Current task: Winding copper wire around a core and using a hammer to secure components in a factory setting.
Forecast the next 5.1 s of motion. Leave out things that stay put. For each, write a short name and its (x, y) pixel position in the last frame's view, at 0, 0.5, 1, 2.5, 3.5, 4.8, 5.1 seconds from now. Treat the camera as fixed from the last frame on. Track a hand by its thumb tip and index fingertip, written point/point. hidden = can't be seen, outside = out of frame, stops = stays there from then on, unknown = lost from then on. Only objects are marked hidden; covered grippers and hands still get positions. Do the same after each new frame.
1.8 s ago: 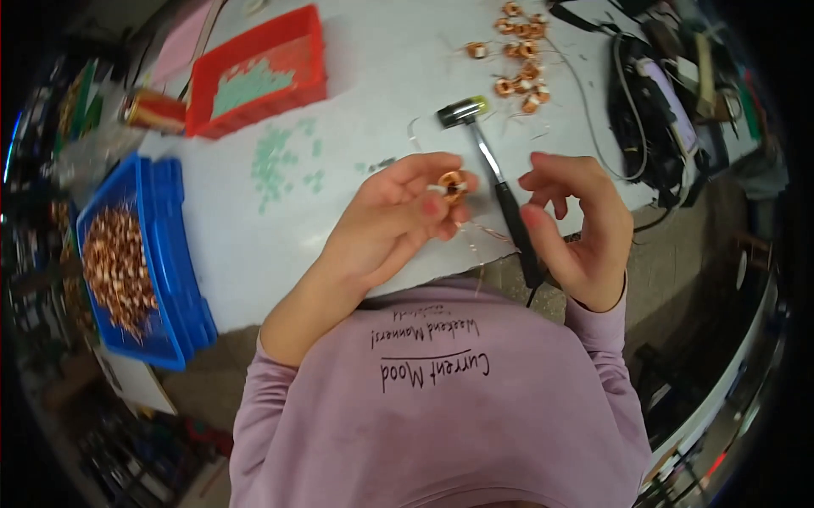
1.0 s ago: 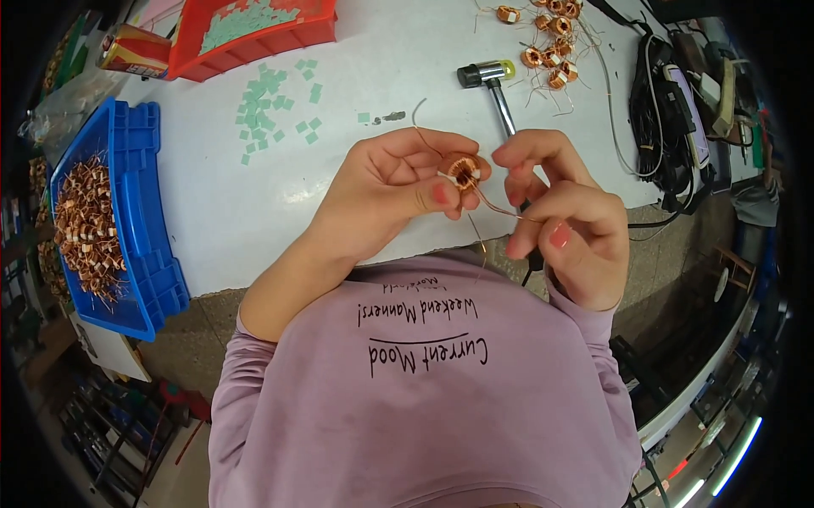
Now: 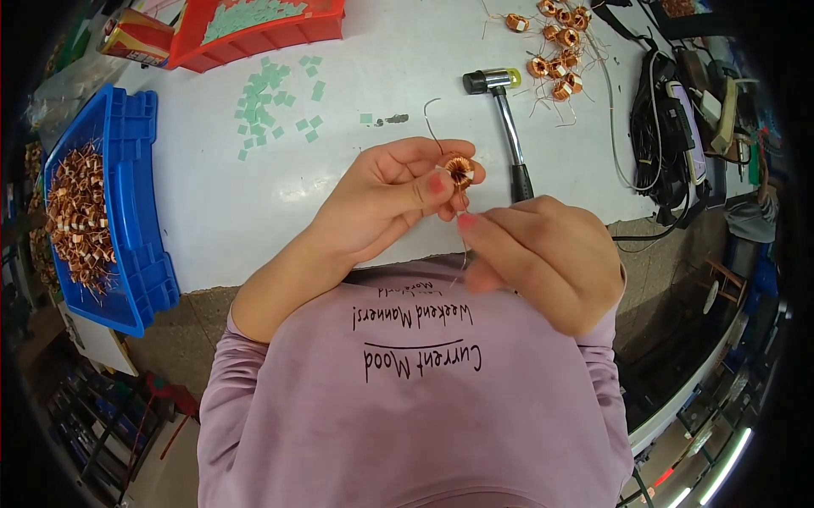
copper wire toroid coil: (458, 171) (467, 193) (463, 200) (462, 230) (433, 171) (434, 170) (462, 215)
left hand: (449, 195)/(475, 159) (460, 207)/(479, 175) (459, 215)/(479, 184) (442, 237)/(484, 205) (421, 193)/(445, 137) (463, 184)/(462, 106) (467, 247)/(472, 139)
right hand: (460, 274)/(473, 247) (454, 282)/(464, 247) (483, 290)/(470, 258) (469, 113)/(455, 180) (487, 244)/(477, 225) (526, 163)/(496, 149) (486, 190)/(457, 184)

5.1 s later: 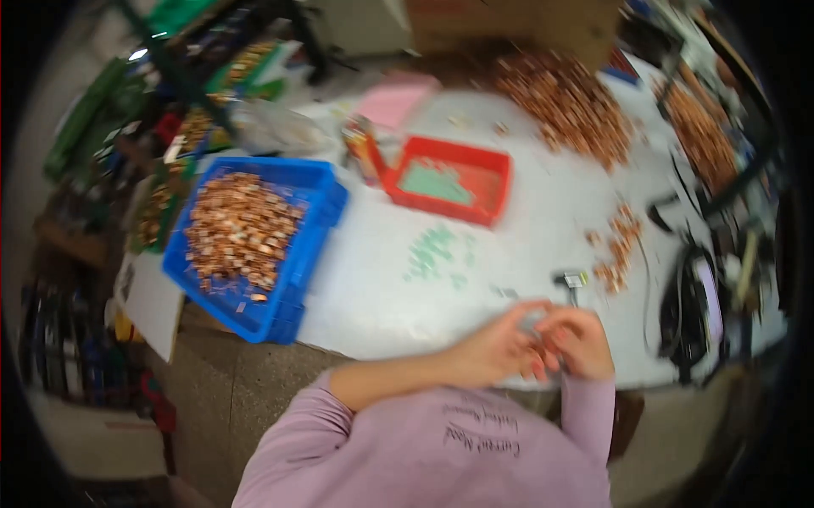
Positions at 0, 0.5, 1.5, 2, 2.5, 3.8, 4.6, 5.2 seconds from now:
copper wire toroid coil: (539, 345) (536, 363) (505, 310) (490, 306) (492, 304) (527, 300) (522, 290) (516, 289)
left hand: (537, 364)/(553, 306) (536, 371)/(553, 318) (518, 317)/(514, 280) (494, 300)/(504, 280) (494, 299)/(504, 279) (525, 290)/(531, 274) (518, 289)/(521, 269) (510, 280)/(519, 282)
right hand: (556, 331)/(541, 328) (539, 327)/(527, 339) (609, 333)/(614, 317) (719, 358)/(735, 333) (723, 356)/(740, 332) (536, 363)/(533, 354) (532, 353)/(524, 347) (527, 348)/(520, 340)

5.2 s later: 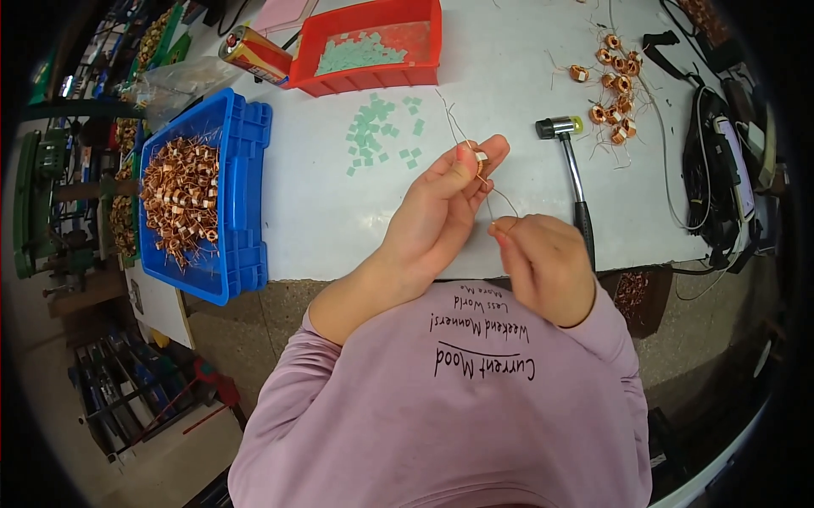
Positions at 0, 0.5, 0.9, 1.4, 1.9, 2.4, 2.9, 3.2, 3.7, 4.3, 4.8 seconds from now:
copper wire toroid coil: (476, 156) (533, 185) (541, 221) (480, 204) (422, 191) (425, 190) (444, 201) (448, 201) (443, 200) (363, 195) (422, 181)
left hand: (464, 147)/(480, 146) (534, 196)/(505, 115) (533, 229)/(536, 222) (478, 239)/(482, 250) (429, 192)/(446, 200) (418, 186)/(435, 196) (438, 196)/(453, 209) (442, 193)/(456, 206) (436, 194)/(455, 202) (361, 204)/(380, 186) (423, 187)/(440, 176)
right hand: (511, 236)/(499, 226) (594, 176)/(571, 154) (575, 191)/(566, 215) (704, 191)/(695, 201) (682, 185)/(682, 181) (755, 218)/(758, 214) (757, 219)/(765, 208) (756, 215)/(764, 203) (755, 247)/(766, 225) (718, 197)/(716, 163) (749, 224)/(750, 200)

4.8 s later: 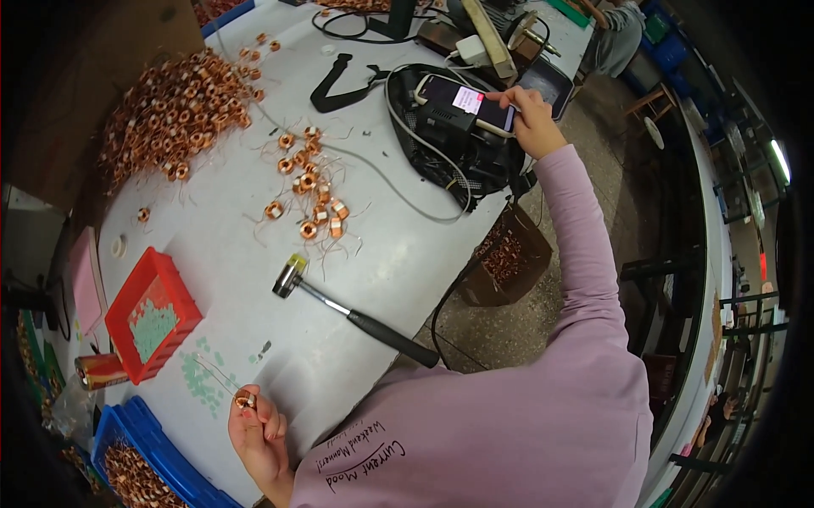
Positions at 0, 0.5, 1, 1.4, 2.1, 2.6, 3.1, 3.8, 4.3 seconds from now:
copper wire toroid coil: (246, 401) (269, 358) (270, 345) (270, 343) (271, 349) (271, 348) (270, 350) (267, 382) (259, 429)
smartphone in a cream case: (467, 103) (467, 103) (467, 103) (467, 103) (467, 103) (467, 103) (467, 103) (468, 104) (483, 71)
left hand: (248, 407)/(254, 386) (276, 372)/(280, 349) (277, 357)/(282, 338) (277, 362)/(284, 339) (279, 367)/(284, 346) (282, 368)/(284, 347) (281, 367)/(282, 346) (270, 391)/(281, 372) (262, 433)/(270, 412)
right hand: (526, 122)/(509, 106) (527, 115)/(512, 105) (514, 116)/(502, 107) (516, 113)/(501, 104) (541, 129)/(528, 121) (542, 132)/(533, 123) (544, 130)/(535, 123) (486, 121)/(462, 78) (491, 91)/(475, 55)

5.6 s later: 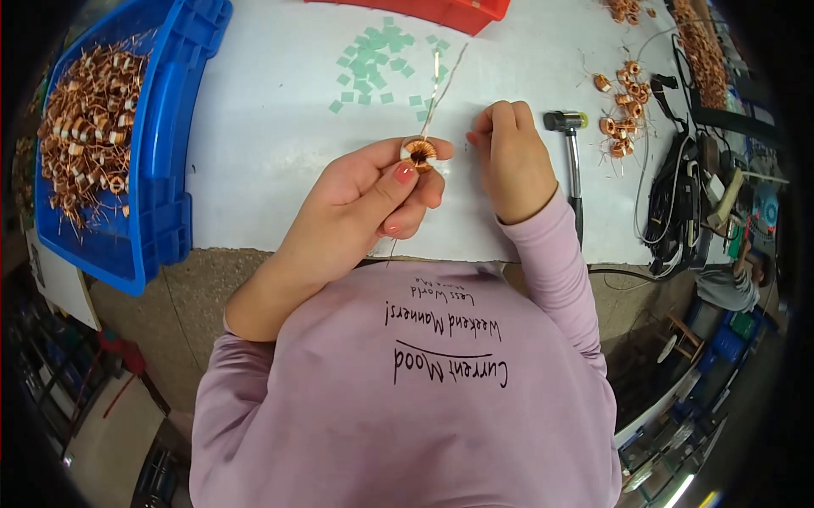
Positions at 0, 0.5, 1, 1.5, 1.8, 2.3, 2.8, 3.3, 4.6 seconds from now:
copper wire toroid coil: (418, 155) (477, 177) (541, 191) (544, 195) (538, 194) (472, 173) (304, 192) (287, 247) (303, 224)
black-handled mallet with yellow tip: (575, 197) (575, 197) (575, 197) (575, 197) (575, 197) (575, 197) (602, 216) (412, 237) (435, 225)
small pale green square spacer: hidden (536, 194) (563, 211) (550, 203) hidden hidden hidden (287, 247) hidden
left hand: (413, 172)/(449, 154) (472, 192)/(499, 177) (534, 210)/(557, 194) (531, 215)/(553, 202) (525, 217)/(545, 200) (487, 190)/(499, 183) (311, 199)/(336, 190) (287, 265)/(291, 258) (305, 240)/(307, 235)
right hand: (484, 136)/(477, 120) (540, 196)/(539, 184) (561, 227)/(573, 213) (561, 217)/(559, 211) (550, 214)/(548, 204) (581, 227)/(595, 201) (562, 248)/(559, 218) (414, 273)/(424, 255) (429, 254)/(448, 244)

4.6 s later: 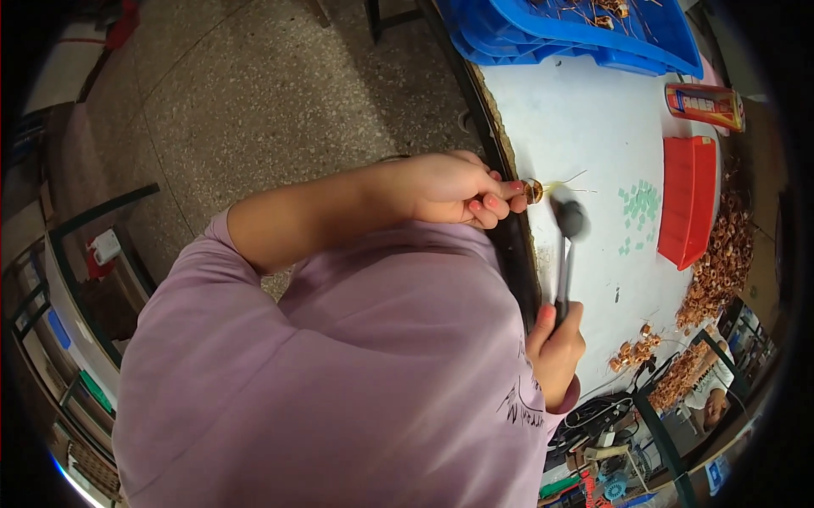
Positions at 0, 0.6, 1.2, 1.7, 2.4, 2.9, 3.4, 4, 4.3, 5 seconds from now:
copper wire toroid coil: (532, 190) (705, 49) hidden hidden hidden hidden hidden hidden hidden hidden
black-handled mallet with yellow tip: (562, 295) (594, 335) (591, 337) (600, 346) stops
smartphone in a cream case: hidden hidden hidden hidden (591, 421) (617, 484) hidden hidden hidden hidden
left hand: (510, 194)/(521, 197) (669, 46)/(640, 6) unknown
right hand: (540, 303)/(550, 310) (583, 335)/(578, 338) (576, 344)/(586, 346) (574, 346)/(591, 356) (572, 429)/(586, 432) (602, 492)/(607, 507) unknown

